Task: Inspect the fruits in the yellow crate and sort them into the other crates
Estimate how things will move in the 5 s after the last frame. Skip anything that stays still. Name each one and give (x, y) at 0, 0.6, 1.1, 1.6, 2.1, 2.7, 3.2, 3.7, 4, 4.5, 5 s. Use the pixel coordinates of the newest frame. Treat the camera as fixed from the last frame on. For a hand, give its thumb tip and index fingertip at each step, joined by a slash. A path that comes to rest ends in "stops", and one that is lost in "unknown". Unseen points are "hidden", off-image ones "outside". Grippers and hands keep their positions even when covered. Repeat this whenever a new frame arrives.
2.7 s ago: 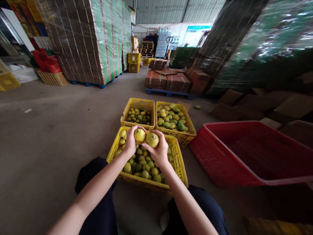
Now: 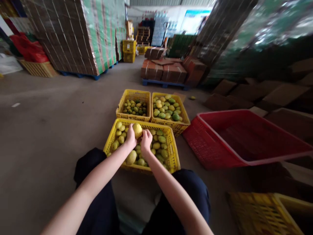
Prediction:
yellow lemon: hidden (123, 121) (107, 119) (110, 119) (133, 130) (134, 127) (133, 126) (135, 126) (136, 127) (137, 132) (139, 129)
large pale yellow lemon: hidden hidden hidden hidden (153, 130) (146, 132) (146, 131) (146, 134) (151, 128) (151, 133) (151, 133)
right hand: (144, 127)/(145, 132) (135, 149)/(136, 151) (125, 135)/(129, 134) unknown

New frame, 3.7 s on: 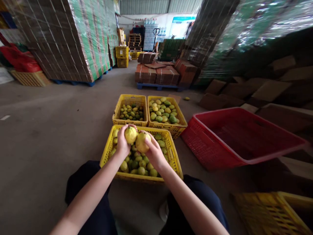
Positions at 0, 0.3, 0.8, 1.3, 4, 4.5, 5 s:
yellow lemon: (131, 134) (132, 137) (133, 142) (135, 137) hidden hidden hidden
large pale yellow lemon: (143, 142) (148, 136) (147, 142) (148, 141) (162, 161) hidden hidden
left hand: (127, 125)/(133, 127) (128, 127)/(133, 129) (131, 132)/(135, 136) (131, 124)/(138, 126) (114, 163)/(116, 154) (111, 159)/(114, 152) (112, 161)/(111, 158)
right hand: (142, 138)/(139, 133) (145, 137)/(144, 129) (139, 145)/(145, 135) (151, 132)/(147, 133) (158, 152)/(160, 152) (175, 105)/(179, 108) unknown

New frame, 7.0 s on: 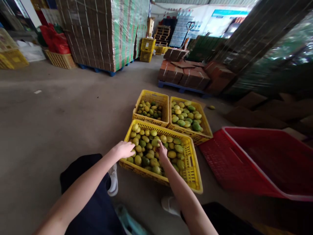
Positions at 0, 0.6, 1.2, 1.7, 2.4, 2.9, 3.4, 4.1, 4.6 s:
light green lemon: hidden (143, 141) (138, 137) (139, 138) (147, 138) (167, 133) (161, 134) (173, 140) (173, 140)
large green and yellow lemon: hidden hidden hidden hidden (172, 145) (208, 151) (187, 141) (190, 143) (187, 144)
left hand: (134, 152)/(135, 148) (147, 148)/(144, 136) (143, 144)/(139, 133) (143, 145)/(138, 134) (154, 144)/(147, 134) (167, 118)/(180, 130) (158, 125)/(167, 129) (167, 126)/(172, 132) (171, 126)/(174, 133)

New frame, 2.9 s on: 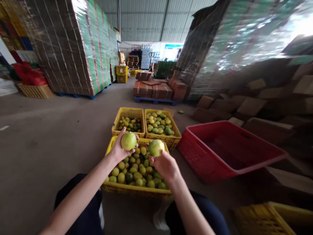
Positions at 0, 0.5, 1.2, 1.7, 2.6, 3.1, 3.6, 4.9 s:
light green lemon: (129, 141) (128, 143) (133, 146) (133, 145) (129, 141) (130, 144) (133, 149) (136, 146)
large green and yellow lemon: (156, 148) (143, 144) (145, 145) (144, 146) (147, 145) (148, 143) hidden (148, 148)
left hand: (128, 129)/(137, 136) (127, 136)/(133, 138) (127, 135)/(132, 139) (130, 135)/(134, 139) (127, 134)/(132, 135) (129, 137)/(134, 132) (131, 136)/(136, 135) (132, 138)/(134, 140)
right hand: (160, 148)/(156, 145) (144, 141)/(140, 142) (137, 149)/(143, 140) (138, 151)/(140, 142) (144, 137)/(145, 140) (152, 136)/(148, 134) (123, 154)/(131, 138) (155, 139)/(151, 141)

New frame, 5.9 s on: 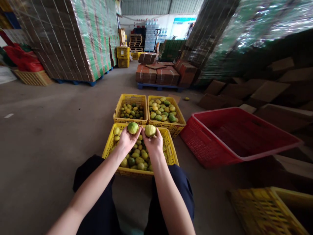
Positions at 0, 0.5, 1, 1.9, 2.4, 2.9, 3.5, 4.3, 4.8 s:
light green lemon: (133, 128) (136, 133) (127, 165) (159, 143) stops
large green and yellow lemon: (150, 131) (158, 134) (180, 142) (148, 187) hidden hidden hidden hidden hidden
golden yellow lemon: hidden hidden hidden hidden hidden hidden hidden (138, 146) (169, 154)
left hand: (130, 126)/(135, 121) (136, 125)/(143, 126) (124, 139)/(130, 136) (124, 164)/(123, 162) (123, 159)/(123, 156) (125, 162)/(123, 160) (123, 163)/(125, 158) (141, 147)/(139, 142) (133, 161)/(133, 158)
right hand: (156, 125)/(151, 127) (165, 125)/(158, 125) (185, 136)/(179, 133) (145, 175)/(144, 181) (162, 111)/(161, 113) (161, 162)/(161, 159) (154, 167)/(153, 162) (151, 147)/(152, 141) (168, 145)/(166, 145)

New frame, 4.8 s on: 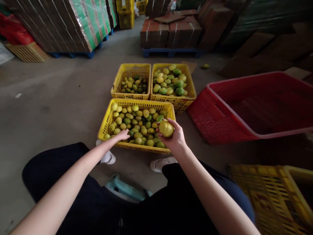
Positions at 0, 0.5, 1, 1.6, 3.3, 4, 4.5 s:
golden yellow lemon: (166, 129) (167, 126) (145, 116) (136, 99) hidden (133, 105) (136, 100)
small dark green lemon: hidden hidden (121, 111) (116, 93) (122, 100) (113, 100) (122, 96)
left hand: (131, 135)/(132, 133) (138, 136)/(133, 132) (119, 105)/(124, 106) (111, 90)/(114, 86) (111, 92)/(119, 93) (101, 83)/(117, 97) (118, 89)/(122, 88)
right hand: (166, 119)/(164, 120) (170, 119)/(167, 119) (147, 109)/(145, 106) (139, 87)/(135, 90) unknown

